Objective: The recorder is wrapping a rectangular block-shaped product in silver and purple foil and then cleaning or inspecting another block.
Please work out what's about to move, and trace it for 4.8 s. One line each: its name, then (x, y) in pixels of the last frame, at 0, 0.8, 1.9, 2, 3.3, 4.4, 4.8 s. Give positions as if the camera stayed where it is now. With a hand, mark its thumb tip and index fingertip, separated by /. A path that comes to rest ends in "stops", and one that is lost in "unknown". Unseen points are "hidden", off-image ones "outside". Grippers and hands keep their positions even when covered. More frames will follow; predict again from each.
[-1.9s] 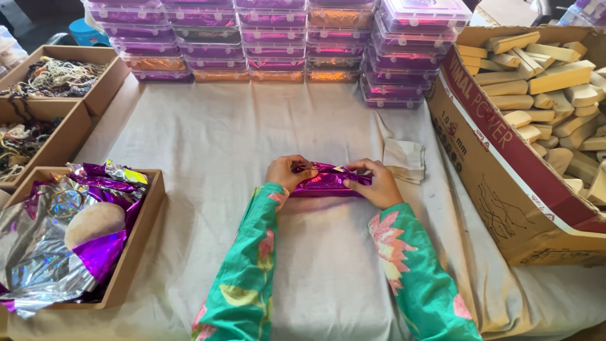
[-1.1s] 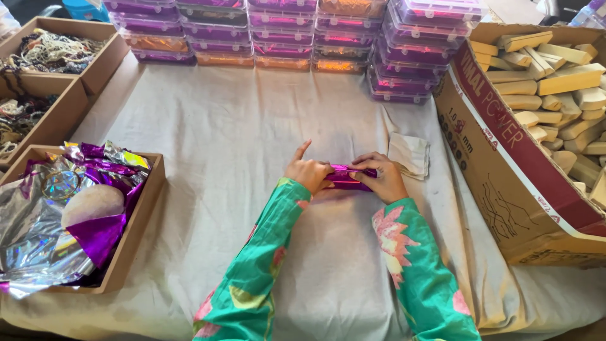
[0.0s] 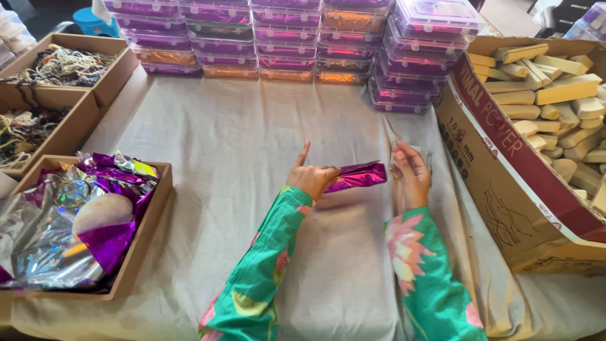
purple foil-wrapped block: (351, 177) (340, 177) (346, 173) (344, 174) (346, 172) (287, 149) (285, 148)
left hand: (339, 178)/(339, 173) (324, 169)/(324, 166) (313, 159)/(315, 152) (313, 160)/(311, 155) (338, 169)/(344, 163) (286, 145)/(272, 150) (282, 144)/(267, 150)
right hand: (396, 159)/(397, 146) (359, 185)/(360, 168) (358, 187)/(362, 170) (358, 188)/(361, 171) (383, 169)/(391, 156) (386, 170)/(396, 153) (388, 169)/(396, 153)

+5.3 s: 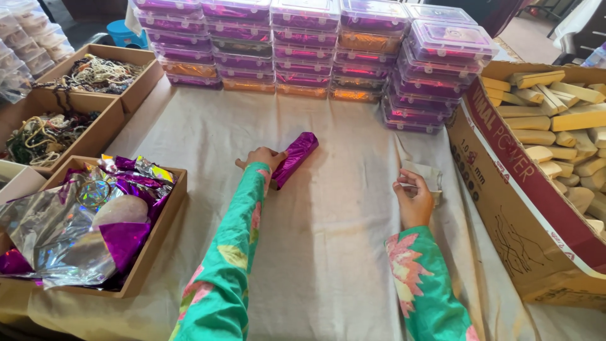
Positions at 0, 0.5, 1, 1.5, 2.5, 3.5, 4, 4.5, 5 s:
small folded white cloth: (423, 181) (422, 179) (419, 176) (365, 202) (348, 193) (352, 191) (349, 185) (346, 181) (310, 170)
left hand: (287, 154)/(279, 159) (326, 152)/(329, 143) (344, 179)/(346, 177) (365, 199)/(364, 191) (345, 183)/(337, 185) (353, 188)/(344, 193) (356, 186)/(346, 191) (351, 180)/(341, 186) (313, 164)/(307, 164)
right hand: (395, 184)/(403, 171) (399, 193)/(404, 185) (414, 183)/(413, 179) (388, 180)/(385, 172) (604, 173)/outside (562, 149)/(555, 142) unknown

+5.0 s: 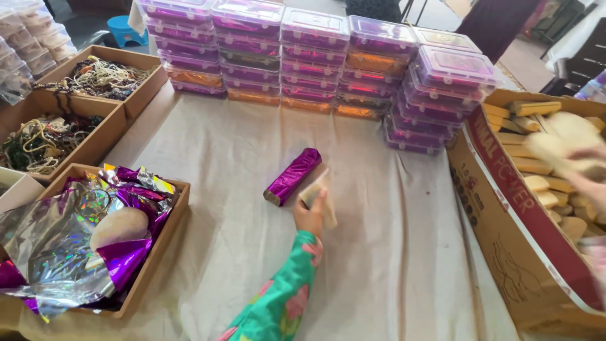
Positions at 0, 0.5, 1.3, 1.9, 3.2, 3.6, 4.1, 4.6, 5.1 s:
small folded white cloth: (320, 196) (312, 194) (414, 212) (399, 209) (364, 228) (383, 225) (382, 227) (376, 230) (365, 235)
pale wooden block: (574, 131) (367, 217) (358, 218) (364, 216) (360, 203) stops
pale wooden block with a hole: (551, 153) (358, 226) (357, 229) (357, 229) (367, 232) (361, 231) stops
left hand: (323, 190)/(317, 189) (310, 188)/(304, 187) (361, 223)/(351, 194) (356, 235)/(341, 195) (343, 244)/(335, 197) (350, 245)/(335, 198) stops
right hand: (551, 179)/(551, 159) (372, 251)/(365, 231) (407, 207)/(411, 204) (400, 211)/(408, 215) (351, 246)/(347, 228) (377, 242)/(366, 224) (380, 242)/(366, 228) (375, 247)/(363, 233) (365, 249)/(354, 233)

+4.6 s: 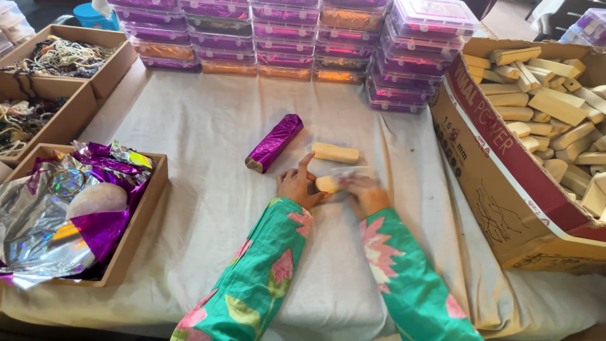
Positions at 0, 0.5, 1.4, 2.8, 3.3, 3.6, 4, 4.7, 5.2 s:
small folded white cloth: (353, 177) (342, 182) (353, 174) (350, 176) (351, 176) (330, 184) (347, 179) (348, 175) (323, 187)
pale wooden block with a hole: (339, 183) (340, 182) (339, 181) (342, 181) (342, 180) (347, 178) (370, 171) (332, 183) (338, 180)
left hand: (325, 196)/(311, 152) (325, 197)/(312, 153) (327, 198)/(313, 153) (327, 198)/(316, 158) (327, 197)/(316, 158) (325, 197)/(316, 158) (323, 194)/(318, 159) (332, 201)/(325, 174) (329, 200)/(316, 153)
right hand: (353, 194)/(340, 181) (343, 197)/(330, 182) (358, 184)/(347, 174) (348, 187)/(339, 178) (348, 187)/(338, 176) (342, 193)/(332, 183) (357, 184)/(345, 175) (354, 187)/(339, 172) (338, 194)/(325, 185)

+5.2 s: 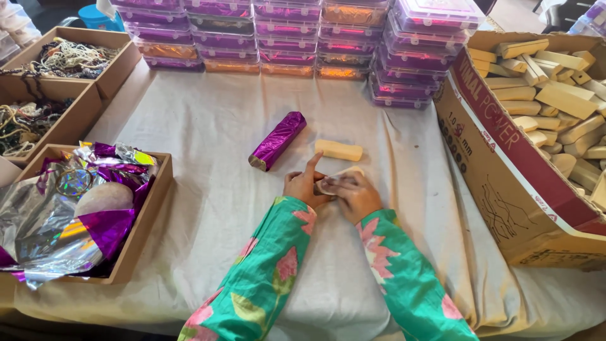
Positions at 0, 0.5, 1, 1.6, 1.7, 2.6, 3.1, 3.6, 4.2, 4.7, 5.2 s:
small folded white cloth: (328, 186) (340, 180) (336, 182) (359, 171) (362, 168) (353, 171) (354, 172) (355, 171) (364, 168) stops
right hand: (343, 193)/(330, 184) (348, 193)/(333, 180) (344, 197)/(332, 183) (359, 188)/(346, 172) (368, 184)/(355, 166) (354, 184)/(342, 170) (352, 187)/(338, 175) (354, 187)/(338, 170) (360, 182)/(348, 166) (361, 184)/(350, 167) (356, 186)/(342, 168)

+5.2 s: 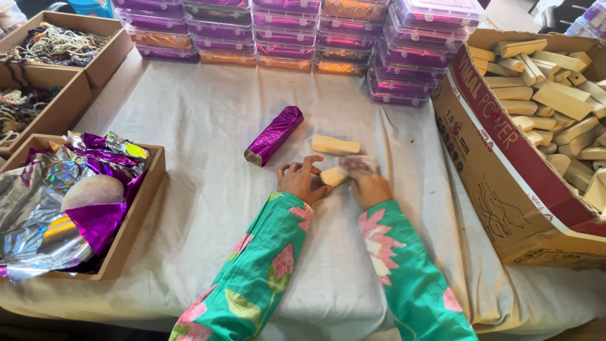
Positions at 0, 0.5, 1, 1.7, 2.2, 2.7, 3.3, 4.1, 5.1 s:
left hand: (327, 190)/(320, 160) (327, 190)/(320, 159) (327, 191)/(318, 157) (332, 189)/(322, 169) (332, 190)/(324, 173) stops
right hand: (353, 184)/(339, 166) (354, 184)/(339, 167) (351, 186)/(336, 170) (364, 178)/(354, 165) (362, 184)/(346, 165) (366, 181)/(351, 163) (356, 186)/(341, 166) stops

